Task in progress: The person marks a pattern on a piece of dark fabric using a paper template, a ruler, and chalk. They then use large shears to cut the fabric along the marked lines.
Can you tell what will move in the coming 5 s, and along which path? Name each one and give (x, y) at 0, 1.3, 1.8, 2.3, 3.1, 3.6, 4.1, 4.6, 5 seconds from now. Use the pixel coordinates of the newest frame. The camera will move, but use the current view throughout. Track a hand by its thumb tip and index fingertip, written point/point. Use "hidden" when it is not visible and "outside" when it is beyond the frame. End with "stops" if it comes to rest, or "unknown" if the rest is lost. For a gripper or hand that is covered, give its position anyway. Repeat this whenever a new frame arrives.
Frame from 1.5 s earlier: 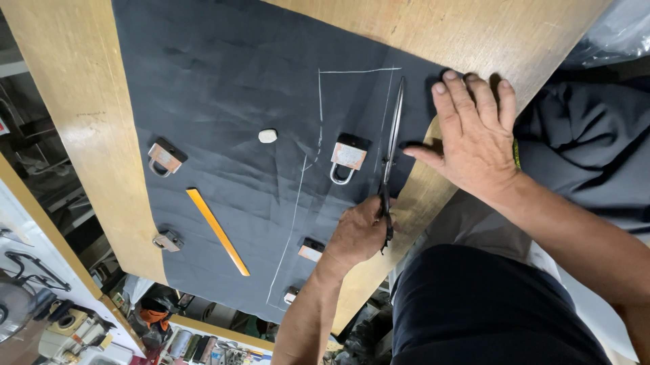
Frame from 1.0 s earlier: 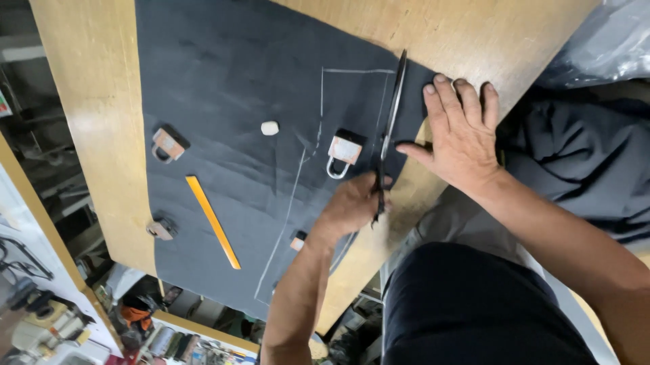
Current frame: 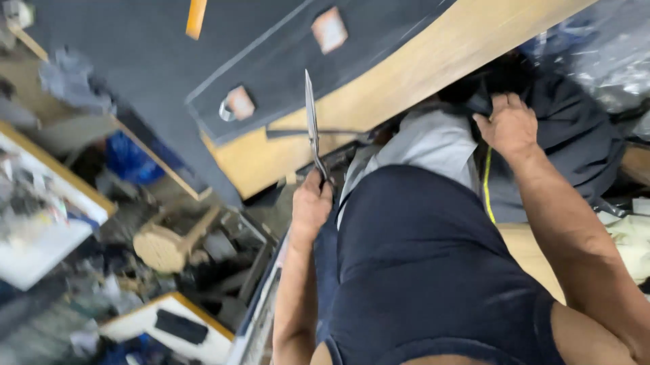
large black-handled shears: (314, 140) (205, 188) (182, 170) (179, 157) (173, 159) (183, 179) (168, 152) (137, 131) (124, 126)
left hand: (328, 184)/(324, 181) (225, 226)/(233, 227) (180, 206)/(197, 199) (178, 194)/(193, 187) (169, 195)/(185, 188) (173, 215)/(190, 208) (161, 189)/(179, 180) (108, 164)/(120, 162) (87, 152)/(105, 156)
right hand: (477, 118)/(493, 97) (223, 138)/(211, 124) (211, 131)/(194, 99) (210, 129)/(196, 100) (209, 130)/(192, 100) (210, 132)/(193, 100) (207, 133)/(192, 103) (198, 129)/(182, 98) (198, 126)/(183, 96)

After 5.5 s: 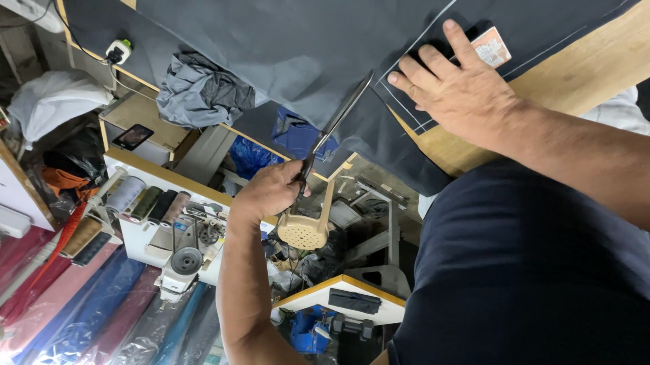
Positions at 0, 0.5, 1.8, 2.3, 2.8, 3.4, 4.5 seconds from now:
large black-handled shears: (324, 137) (327, 132) (342, 114) (349, 105) (360, 95) (371, 81) (388, 60)
left hand: (299, 183)/(311, 181) (303, 179)/(318, 169) (323, 164)/(336, 148) (328, 156)/(342, 141) (344, 151)/(346, 147) (353, 141)/(351, 140) (359, 112)/(376, 102)
right hand: (418, 105)/(391, 70) (426, 103)/(392, 72) (422, 109)/(401, 74) (424, 110)/(401, 76) (420, 103)/(410, 71) (423, 101)/(412, 70) outside

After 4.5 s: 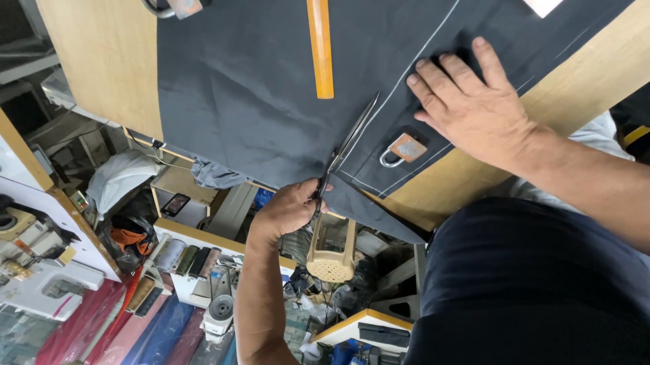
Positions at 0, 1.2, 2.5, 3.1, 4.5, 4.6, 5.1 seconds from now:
large black-handled shears: (336, 157) (355, 130) (386, 92) (393, 79) (425, 45) (425, 44) (441, 23)
left hand: (318, 200)/(334, 187) (334, 179)/(351, 166) (360, 151)/(378, 138) (367, 138)/(385, 126) (407, 109)/(416, 99) (403, 108)/(419, 98) (418, 96)/(432, 86)
right hand: (414, 113)/(412, 75) (440, 86)/(444, 33) (449, 84)/(452, 26) (503, 9)/outside outside outside outside

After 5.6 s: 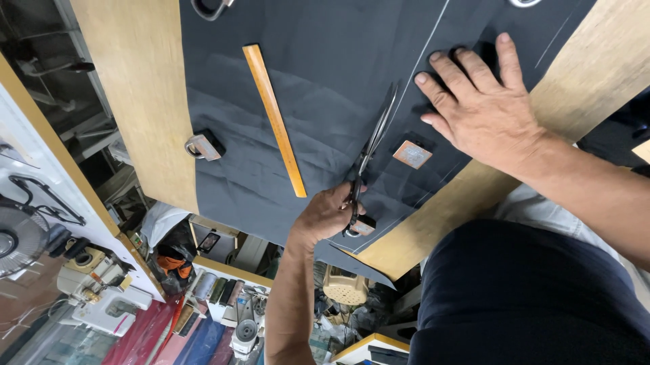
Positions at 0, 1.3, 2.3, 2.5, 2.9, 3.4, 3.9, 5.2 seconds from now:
large black-handled shears: (366, 155) (375, 135) (385, 110) (388, 103) (398, 88) (402, 88) (351, 89) outside
left hand: (351, 205)/(367, 190) (366, 185)/(377, 172) (374, 164)/(387, 154) (382, 161)/(391, 148) (386, 147)/(401, 136) (394, 154)/(401, 144) (312, 152)/(305, 155) outside
right hand: (422, 119)/(422, 75) (436, 85)/(441, 33) (439, 86)/(443, 30) (439, 84)/(445, 28) (440, 83)/(447, 27) (440, 88)/(444, 29) (439, 86)/(437, 25) (437, 74)/(439, 23)

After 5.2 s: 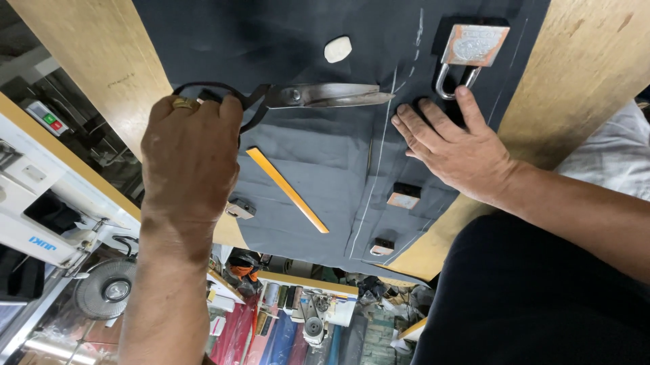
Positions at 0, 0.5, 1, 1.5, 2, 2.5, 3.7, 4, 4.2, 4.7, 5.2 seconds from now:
large black-handled shears: (289, 96) (292, 87) (312, 134) (340, 142) (344, 146) (350, 141) (384, 144) (392, 144) (399, 140) (412, 123) (419, 106)
left hand: (211, 134)/(227, 127) (203, 106)/(223, 103) (266, 185)/(272, 175) (313, 194)/(317, 192) (320, 201)/(326, 197) (325, 200)/(335, 193) (376, 204)/(383, 203) (393, 200)/(404, 200) (395, 200)/(412, 196) (414, 185)/(428, 185) (429, 171)/(427, 178)

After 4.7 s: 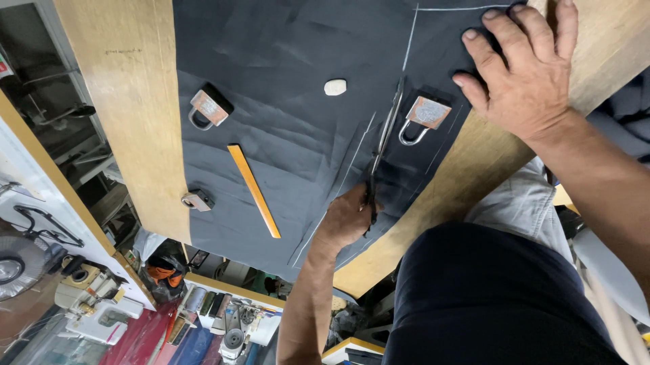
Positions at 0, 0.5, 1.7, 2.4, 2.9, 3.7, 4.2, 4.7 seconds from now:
large black-handled shears: (378, 156) (386, 145) (396, 117) (397, 101) (382, 71) (446, 188) (471, 184) (533, 141)
left hand: (371, 204)/(381, 207) (384, 195)/(382, 200) (398, 173)/(398, 177) (395, 161)/(405, 156) (372, 138)/(378, 124) (449, 246)/(449, 218) (476, 241)/(467, 233) (567, 196)/(548, 190)
right hand: (454, 80)/(470, 35) (455, 77)/(469, 31) (454, 74)/(470, 30) (454, 71)/(471, 32) (451, 66)/(469, 29) (498, 68)/(506, 19) (545, 51)/(539, 2) outside

